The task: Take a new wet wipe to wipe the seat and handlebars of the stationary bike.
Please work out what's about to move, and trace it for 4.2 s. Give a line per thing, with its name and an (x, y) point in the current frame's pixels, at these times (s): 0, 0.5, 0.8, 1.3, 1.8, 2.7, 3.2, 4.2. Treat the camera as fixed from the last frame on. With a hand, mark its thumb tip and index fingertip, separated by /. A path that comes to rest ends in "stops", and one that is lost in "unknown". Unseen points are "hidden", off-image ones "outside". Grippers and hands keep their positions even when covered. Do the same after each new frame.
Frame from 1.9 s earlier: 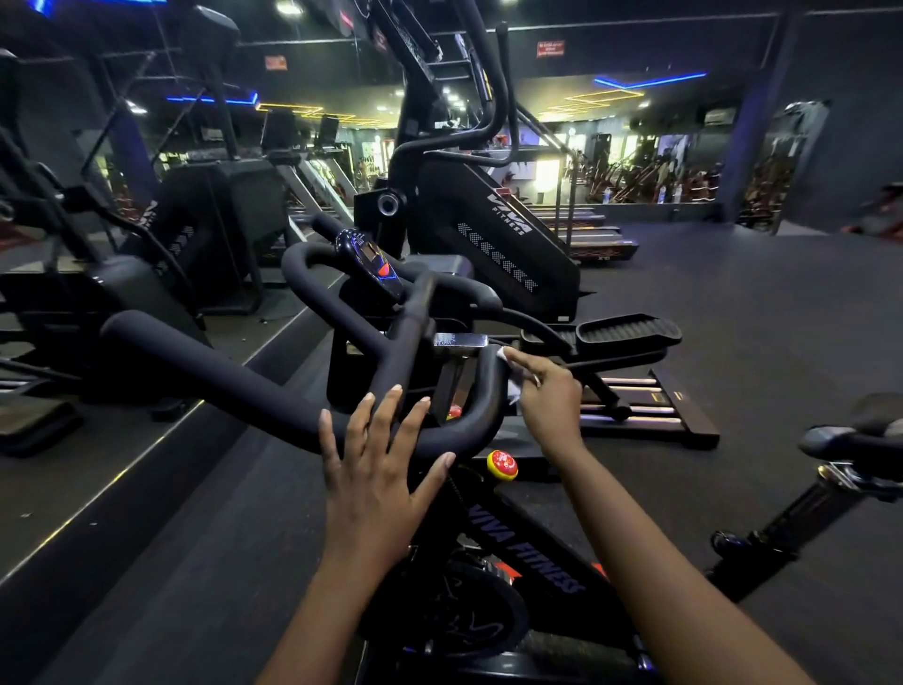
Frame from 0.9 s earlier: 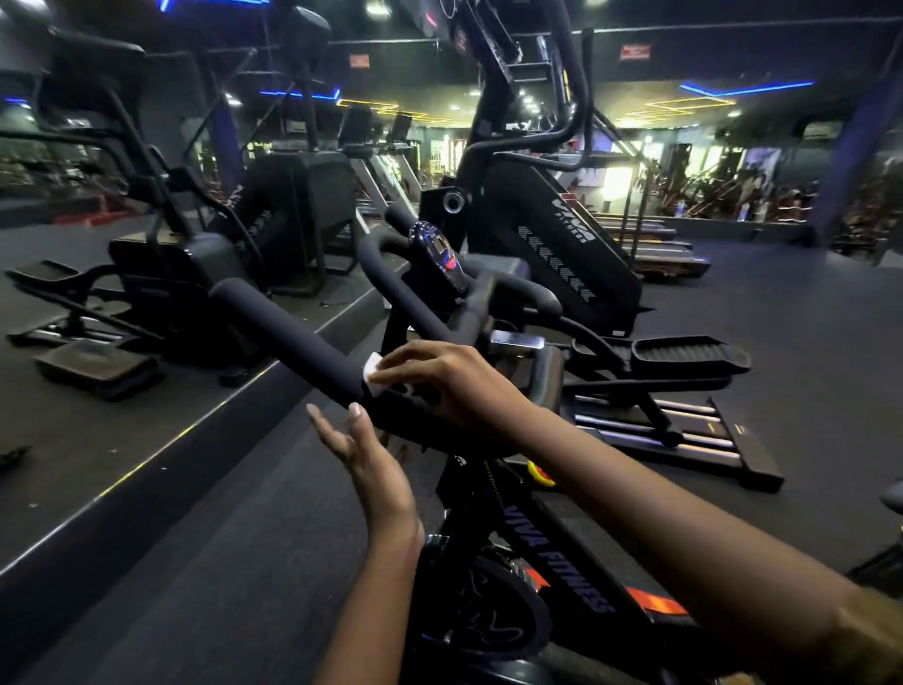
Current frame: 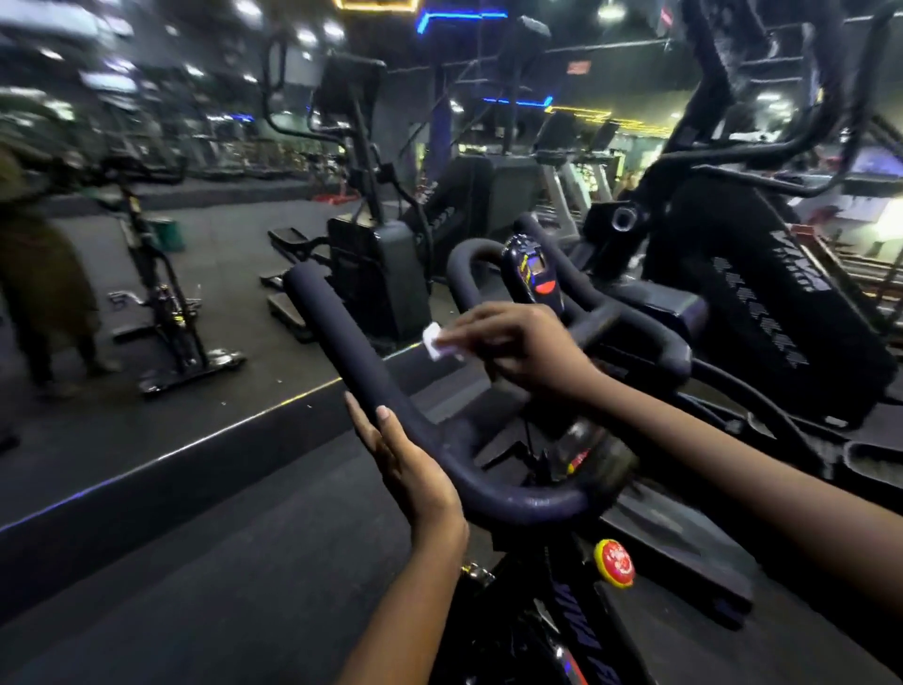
small white wet wipe: (433, 339) (342, 313) (405, 402) (305, 275) (390, 402) (408, 415) (457, 269) (451, 252)
left hand: (376, 412)/(344, 393) (369, 407)/(340, 387) (362, 411)/(336, 387) (364, 410)/(339, 385) (359, 412)/(343, 382) (394, 400)/(356, 377) (483, 386)/(452, 337) (477, 387)/(453, 354)
right hand: (459, 344)/(439, 338) (372, 333)/(344, 314) (437, 404)/(411, 405) (328, 291)/(293, 284) (418, 407)/(386, 419) (442, 419)/(413, 418) (467, 300)/(451, 285) (459, 266)/(455, 264)

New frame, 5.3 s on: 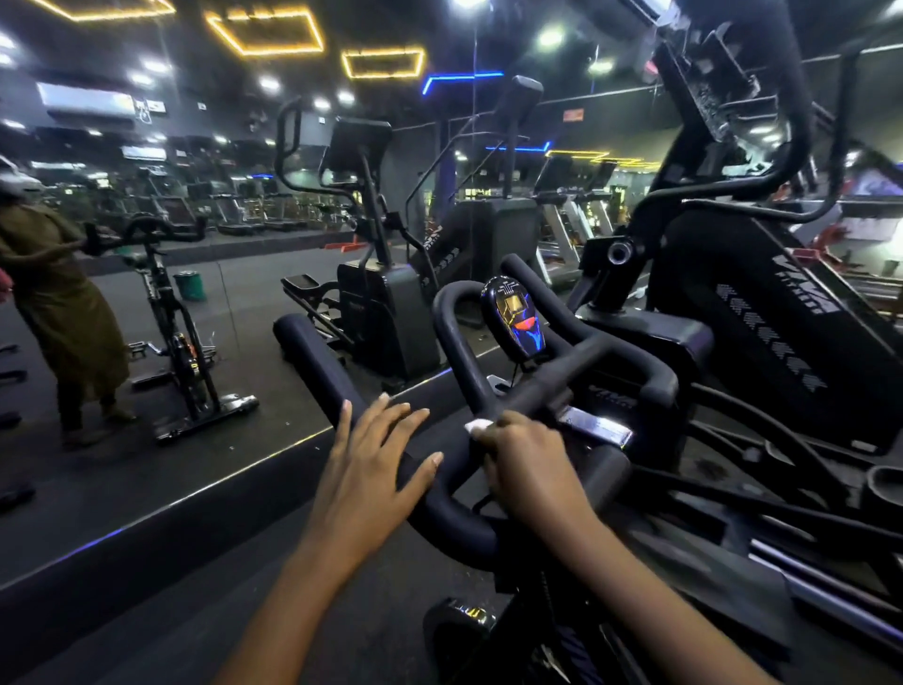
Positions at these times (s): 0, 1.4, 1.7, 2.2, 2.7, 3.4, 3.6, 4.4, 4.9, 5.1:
small white wet wipe: (478, 425) (504, 416) (449, 463) (549, 336) (498, 282) (476, 286) (517, 280) (503, 286) (494, 293) (526, 295)
left hand: (441, 451)/(429, 413) (429, 475)/(436, 428) (424, 477)/(440, 431) (518, 433)/(505, 370) (520, 442)/(510, 387) (515, 440)/(498, 404) (527, 438)/(505, 392) (528, 437)/(511, 382) (530, 436)/(510, 384) (520, 431)/(500, 404)
right hand: (475, 448)/(458, 441) (511, 436)/(505, 416) (455, 481)/(444, 460) (565, 348)/(551, 326) (513, 323)/(496, 292) (510, 320)/(486, 290) (535, 330)/(516, 283) (519, 339)/(501, 305) (517, 330)/(493, 301) (543, 341)/(525, 295)

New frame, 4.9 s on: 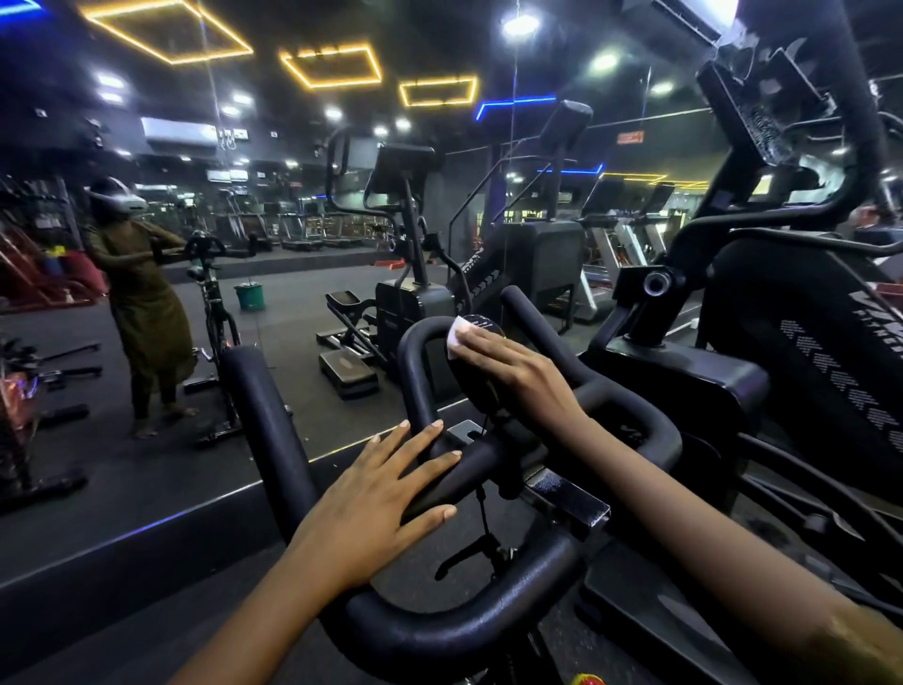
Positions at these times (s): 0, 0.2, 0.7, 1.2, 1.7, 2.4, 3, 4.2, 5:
small white wet wipe: (457, 333) (500, 335) (504, 391) (510, 388) (488, 320) (546, 486) (604, 509) (548, 496) (635, 633)
left hand: (455, 510)/(462, 438) (458, 498)/(455, 458) (457, 511)/(460, 441) (460, 511)/(461, 444) (453, 519)/(460, 441) (480, 517)/(480, 475) (472, 531)/(482, 468) (474, 523)/(481, 466) (424, 598)/(443, 532)
right hand: (480, 376)/(458, 341) (517, 388)/(500, 334) (501, 426)/(482, 386) (500, 412)/(491, 383) (494, 365)/(477, 325) (580, 506)/(544, 491) (639, 523)/(591, 509) (569, 511)/(543, 502) (681, 657)/(631, 624)

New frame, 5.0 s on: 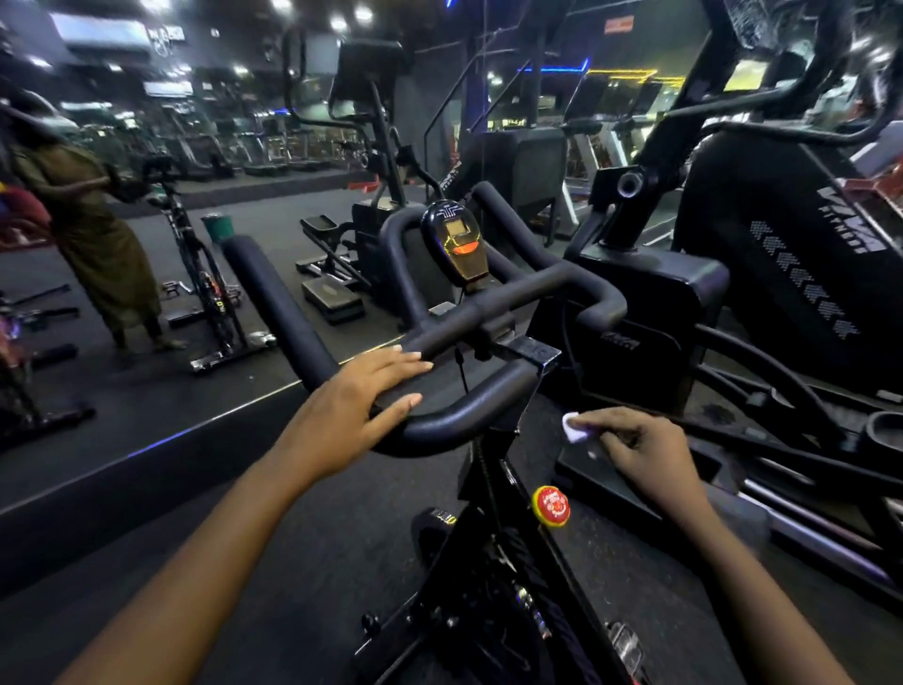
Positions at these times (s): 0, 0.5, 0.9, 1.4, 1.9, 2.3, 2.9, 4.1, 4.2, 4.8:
small white wet wipe: (574, 427) outside outside hidden hidden hidden hidden hidden hidden hidden
left hand: (416, 396)/(428, 362) outside unknown
right hand: (607, 440)/(571, 419) outside outside unknown

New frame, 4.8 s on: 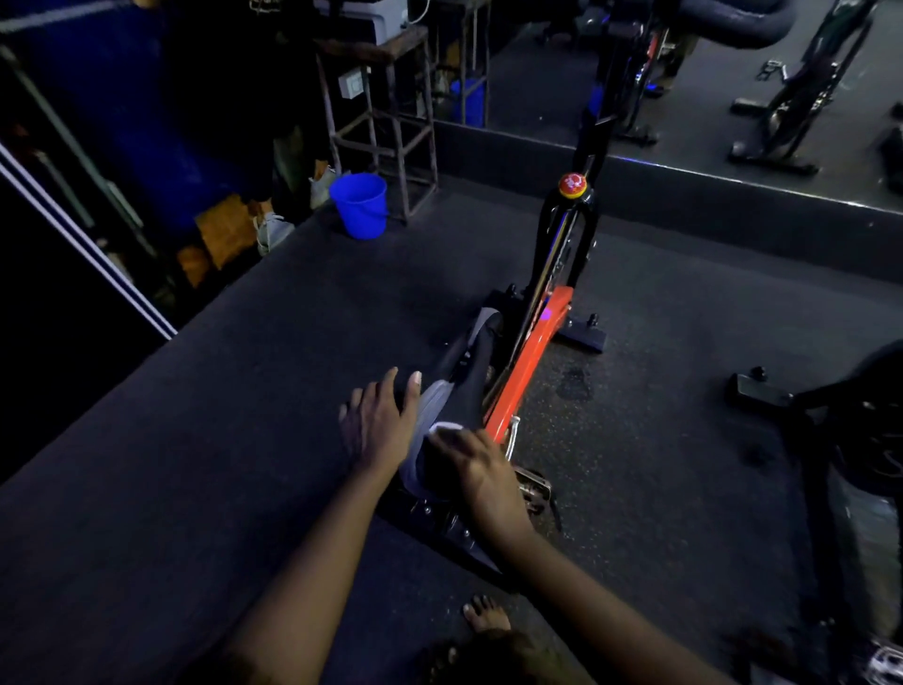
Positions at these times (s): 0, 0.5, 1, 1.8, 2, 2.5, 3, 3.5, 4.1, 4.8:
small white wet wipe: (443, 428) (405, 381) (428, 394) (470, 416) (481, 435) (485, 430) (456, 369) (449, 368) (426, 366) (474, 398)
left hand: (418, 374)/(391, 366) (411, 377)/(395, 381) (414, 378)/(398, 378) (409, 381)/(395, 380) (409, 381)/(394, 380) (409, 381)/(394, 382) (409, 381)/(395, 380) (425, 390)/(405, 369) (426, 404)/(410, 370) (430, 398)/(410, 366)
right hand: (437, 477)/(427, 439) (430, 374)/(424, 368) (472, 317)/(471, 319) (472, 450)/(455, 414) (499, 456)/(478, 430) (496, 458)/(483, 421) (460, 388)/(455, 360) (455, 393)/(447, 362) (442, 380)/(429, 367) (479, 431)/(467, 391)

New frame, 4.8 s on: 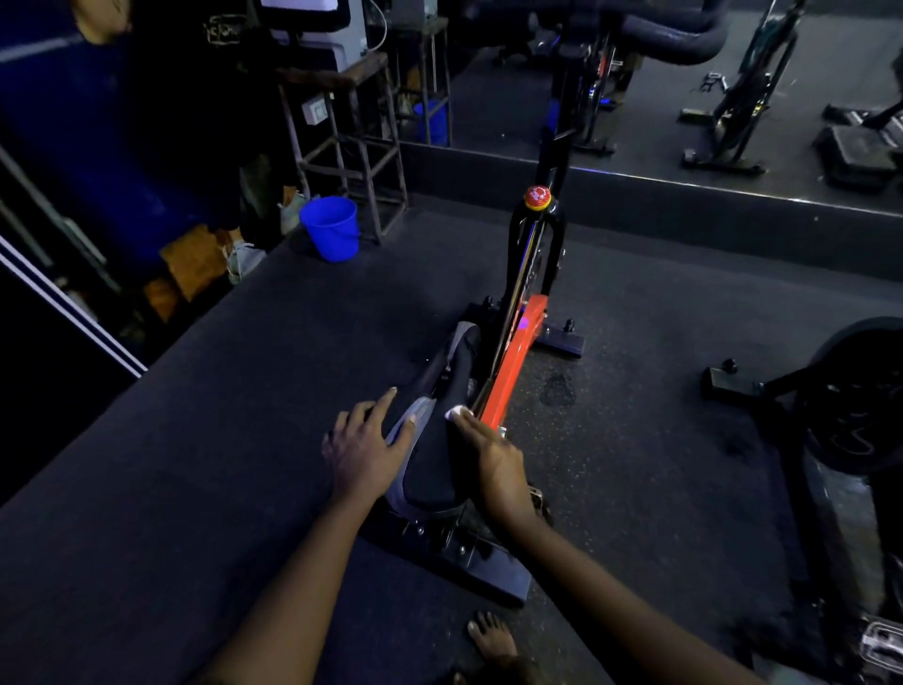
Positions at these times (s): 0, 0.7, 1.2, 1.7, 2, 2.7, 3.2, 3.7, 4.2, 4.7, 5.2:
small white wet wipe: (457, 412) (424, 423) (503, 460) (650, 331) (783, 217) outside (633, 13) (705, 29) (640, 28) (716, 29) (681, 36)
left hand: (413, 416)/(391, 385) (408, 414)/(388, 384) (413, 417)/(387, 395) (559, 351)/(546, 324) (675, 258)/(662, 230) (699, 25)/outside (673, 44)/(615, 22) (657, 32)/(619, 20) (632, 9)/(617, 14) (630, 15)/(626, 10) (677, 16)/(648, 21)
right hand: (465, 445)/(449, 406) (443, 461)/(421, 444) (537, 475)/(504, 454) (680, 342)/(661, 323) (799, 229)/(783, 213) (773, 11)/outside (648, 3)/(627, 13) (712, 8)/(690, 19) (655, 45)/(641, 53) (729, 19)/(703, 35) (702, 40)/(680, 40)

